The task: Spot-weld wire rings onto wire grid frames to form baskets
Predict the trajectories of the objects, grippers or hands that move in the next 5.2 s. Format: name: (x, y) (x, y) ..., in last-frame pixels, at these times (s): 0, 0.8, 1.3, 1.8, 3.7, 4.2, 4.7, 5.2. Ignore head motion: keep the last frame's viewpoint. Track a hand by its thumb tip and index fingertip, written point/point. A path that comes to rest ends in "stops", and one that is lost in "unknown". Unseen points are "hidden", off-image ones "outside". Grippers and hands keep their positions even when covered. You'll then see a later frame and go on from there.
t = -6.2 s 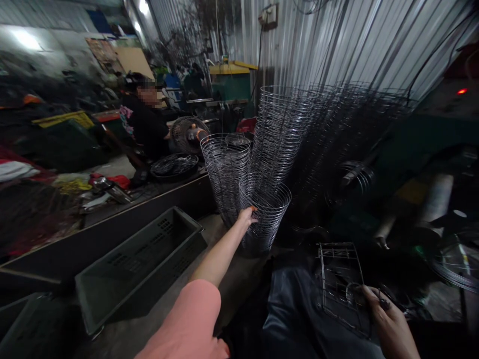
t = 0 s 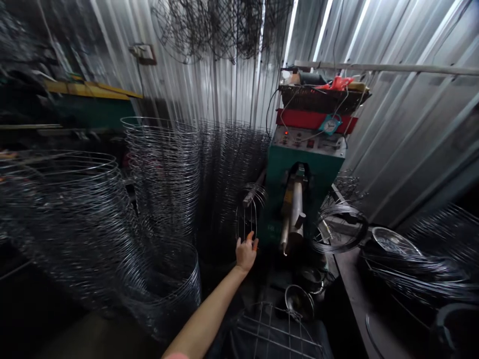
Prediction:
wire ring: (246, 219) outside outside outside outside outside outside hidden
wire ring: hidden hidden hidden hidden hidden (190, 278) (281, 358) outside
left hand: (256, 239)/(253, 233) (220, 307)/(224, 303) (228, 345)/(229, 323) (231, 343)/(229, 322) unknown

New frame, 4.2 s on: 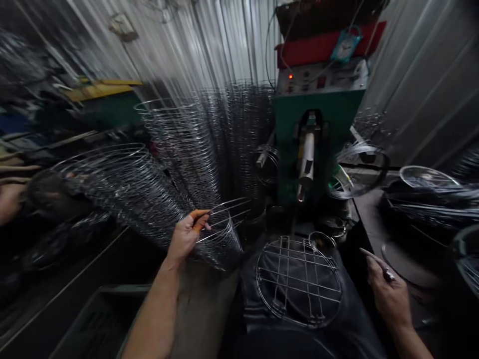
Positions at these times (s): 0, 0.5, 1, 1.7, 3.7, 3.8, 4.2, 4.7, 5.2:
wire grid basket frame: (299, 281) (299, 281) (296, 277) (295, 277) hidden (298, 268) (296, 274) stops
wire ring: (223, 217) (295, 257) (296, 275) (295, 276) hidden (298, 267) (296, 273) (295, 277) hidden
wire ring: hidden hidden hidden hidden (354, 180) (354, 187) (419, 206) (357, 239) (295, 272)
small metal hand tool: hidden (361, 273) (344, 269) (344, 274) (358, 210) (367, 220) (429, 237) (387, 249) (344, 261)
left hand: (209, 218)/(211, 213) (263, 229)/(266, 229) (264, 256)/(263, 243) (263, 253)/(264, 243) unknown

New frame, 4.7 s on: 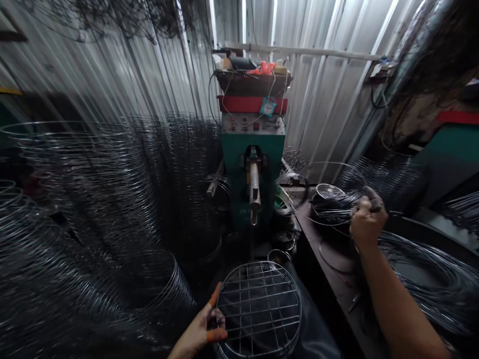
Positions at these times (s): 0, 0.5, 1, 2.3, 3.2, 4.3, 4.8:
wire grid basket frame: (259, 309) (258, 307) (259, 308) (260, 306) (264, 303) hidden (212, 303)
wire ring: (300, 247) (257, 302) (258, 305) (260, 304) hidden hidden hidden
small metal hand tool: (319, 248) (295, 270) (299, 285) (303, 298) (308, 278) hidden hidden
left hand: (226, 333)/(217, 285) (206, 300)/(217, 288) (217, 300)/(218, 288) (227, 358)/(215, 288) (269, 268)/(268, 272) unknown

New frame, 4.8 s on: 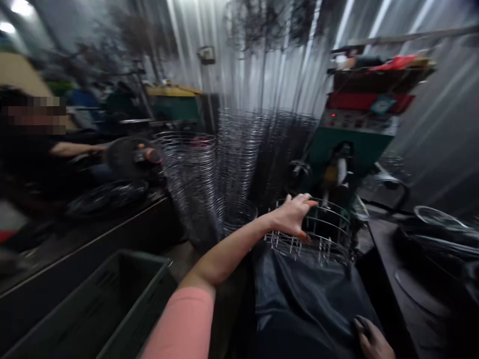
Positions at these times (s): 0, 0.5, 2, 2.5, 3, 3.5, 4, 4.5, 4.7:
wire grid basket frame: (311, 231) (324, 231) (327, 222) (323, 218) (320, 214) (320, 215) (317, 212) (327, 231) (330, 234)
small metal hand tool: hidden (352, 244) (334, 226) (349, 223) (345, 217) (360, 272) (364, 284) (351, 253) (338, 240)
left hand: (311, 243)/(318, 207) (320, 245)/(326, 217) (322, 230)/(323, 208) (321, 222)/(320, 202) (322, 217)/(320, 198) (323, 217)/(319, 198) (306, 223)/(296, 201) (313, 240)/(313, 215) (323, 244)/(323, 217)

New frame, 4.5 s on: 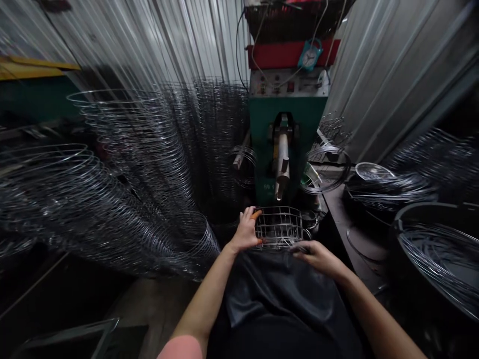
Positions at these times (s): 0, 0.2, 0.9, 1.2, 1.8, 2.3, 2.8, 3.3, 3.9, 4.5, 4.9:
wire grid basket frame: (277, 228) (280, 229) (280, 219) (279, 216) (278, 210) (274, 204) (270, 205) (280, 230) (283, 227) (282, 221) (281, 217)
small metal hand tool: (301, 249) (289, 234) (284, 224) (284, 216) (300, 216) (326, 255) (325, 254) (313, 250) (290, 233) (284, 226) (286, 218)
left hand: (266, 241)/(261, 211) (275, 244)/(271, 211) (273, 230)/(270, 201) (273, 224)/(271, 197) (274, 215)/(269, 191) (274, 205)/(265, 185) (262, 217)/(245, 197) (272, 238)/(261, 214) (275, 241)/(269, 210) (274, 233)/(267, 205) (276, 227)/(270, 199)
right hand: (294, 252)/(288, 253) (286, 235)/(280, 234) (287, 226)/(278, 224) (284, 219)/(278, 218) (292, 216)/(292, 209) (319, 254)/(319, 251) (319, 251)/(316, 248) (307, 267)/(305, 247) (284, 235)/(279, 233) (286, 230)/(277, 228) (283, 220)/(279, 219)

